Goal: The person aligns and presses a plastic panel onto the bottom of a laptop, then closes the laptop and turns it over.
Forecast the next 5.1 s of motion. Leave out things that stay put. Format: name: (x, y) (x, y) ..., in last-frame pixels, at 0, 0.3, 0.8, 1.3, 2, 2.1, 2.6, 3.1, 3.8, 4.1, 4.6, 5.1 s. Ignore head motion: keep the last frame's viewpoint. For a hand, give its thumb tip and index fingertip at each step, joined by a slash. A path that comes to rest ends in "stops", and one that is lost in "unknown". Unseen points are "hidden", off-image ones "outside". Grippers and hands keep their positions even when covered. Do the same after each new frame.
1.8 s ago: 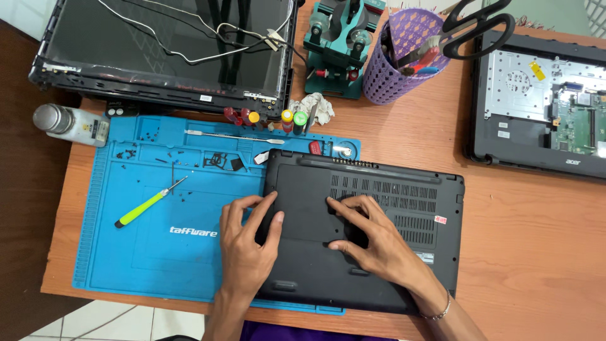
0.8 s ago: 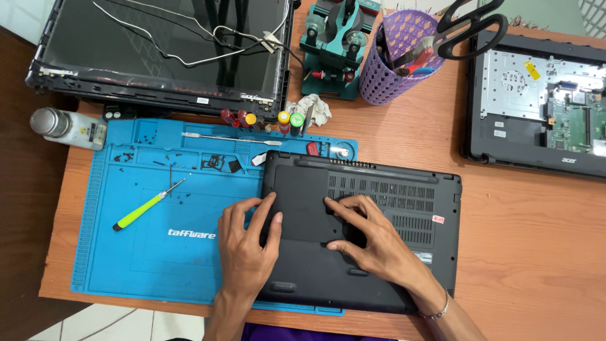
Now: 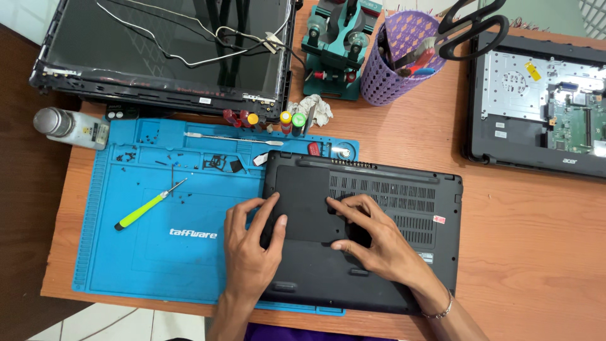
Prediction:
left hand: (284, 220)/(276, 198) (285, 219)/(276, 196) (286, 212)/(278, 188) (284, 209)/(275, 185) (281, 213)/(274, 191) (281, 213)/(274, 190) (286, 203)/(282, 178) (286, 204)/(282, 181) (286, 191)/(279, 166) (285, 187)/(280, 165) stops

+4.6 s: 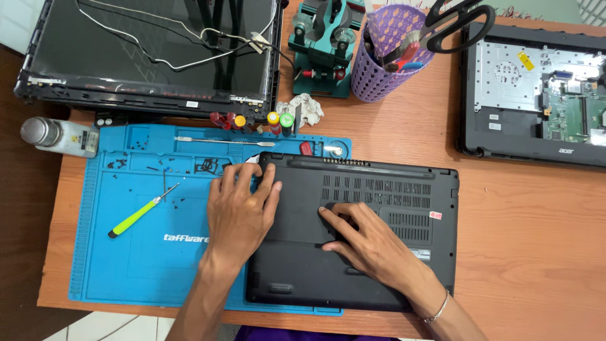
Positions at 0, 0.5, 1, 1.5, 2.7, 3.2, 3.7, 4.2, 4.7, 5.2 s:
left hand: (279, 187)/(272, 167) (276, 190)/(273, 163) (272, 187)/(260, 158) (270, 200)/(257, 166) (270, 195)/(257, 188) (272, 182)/(258, 190) (272, 171)/(258, 192) (261, 190)/(250, 180) (269, 212)/(254, 196) (271, 210)/(255, 196)

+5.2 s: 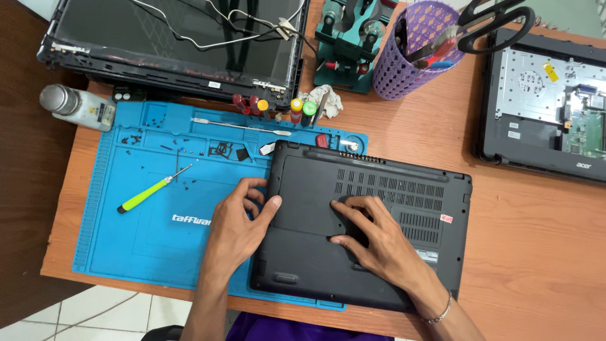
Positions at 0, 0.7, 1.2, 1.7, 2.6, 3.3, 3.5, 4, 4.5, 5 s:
left hand: (280, 199)/(264, 185) (283, 197)/(262, 189) (296, 226)/(282, 183) (310, 244)/(307, 199) (294, 218)/(279, 179) (306, 221)/(288, 188) (308, 221)/(289, 190) (311, 205)/(289, 166) (305, 200)/(288, 168) (278, 162)/(264, 158)
right hand: (333, 244)/(334, 204) (331, 251)/(335, 200) (331, 249)/(331, 211) (331, 247)/(331, 211) (337, 247)/(333, 215) (340, 239)/(334, 214) (341, 239)/(330, 209) (341, 244)/(328, 204) (331, 231)/(332, 182) (331, 233)/(326, 185)

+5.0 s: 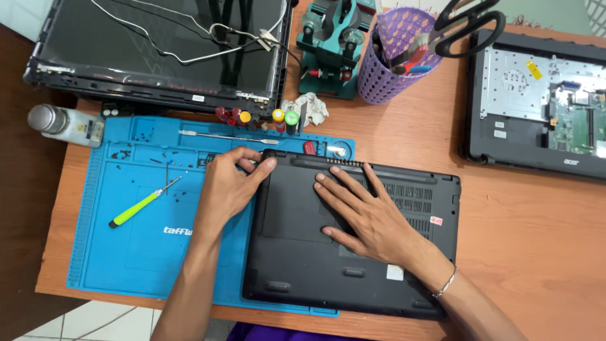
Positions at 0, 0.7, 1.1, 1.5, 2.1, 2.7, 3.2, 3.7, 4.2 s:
left hand: (272, 163)/(259, 160) (272, 166)/(261, 161) (271, 167)/(261, 159) (274, 167)/(263, 160) (266, 184)/(259, 168) (278, 207)/(269, 196) (278, 212)/(270, 200) (278, 213)/(269, 200) (270, 214)/(262, 200)
right hand: (325, 231)/(319, 183) (324, 230)/(317, 183) (325, 231)/(317, 183) (326, 230)/(318, 182) (327, 237)/(321, 183) (327, 243)/(329, 197) (325, 248)/(329, 213) (327, 245)/(326, 209) (326, 245)/(325, 210)

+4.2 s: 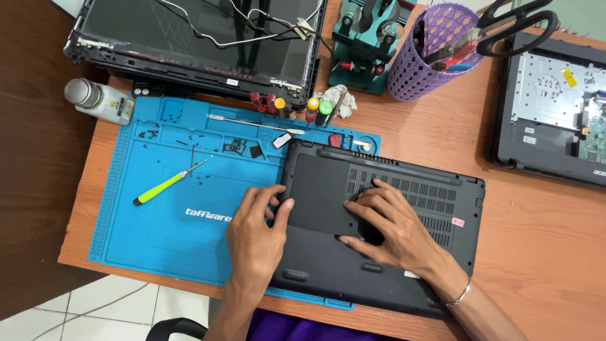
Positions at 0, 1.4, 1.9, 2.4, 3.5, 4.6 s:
left hand: (290, 204)/(282, 190) (302, 204)/(300, 180) (331, 211)/(336, 178) (331, 209)/(340, 175) (332, 225)/(339, 208) (332, 244)/(340, 227)
right hand: (345, 239)/(346, 203) (339, 243)/(349, 184) (338, 241)/(350, 185) (338, 241)/(349, 186) (351, 245)/(357, 219) (356, 238)/(360, 225)

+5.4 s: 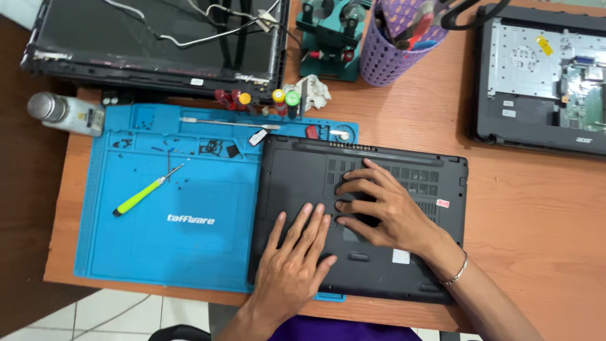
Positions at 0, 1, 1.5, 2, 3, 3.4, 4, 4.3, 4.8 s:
left hand: (334, 259)/(326, 218) (287, 235)/(263, 197) (294, 235)/(264, 197) (313, 219)/(288, 178) (315, 201)/(299, 161) (324, 203)/(295, 153) (335, 202)/(292, 150) (322, 190)/(292, 146) (331, 217)/(291, 170)
right hand: (343, 224)/(342, 213) (342, 226)/(339, 212) (341, 226)/(338, 211) (341, 226)/(341, 213) (345, 226)/(341, 211) (351, 231)/(338, 207) (363, 228)/(358, 197) stops

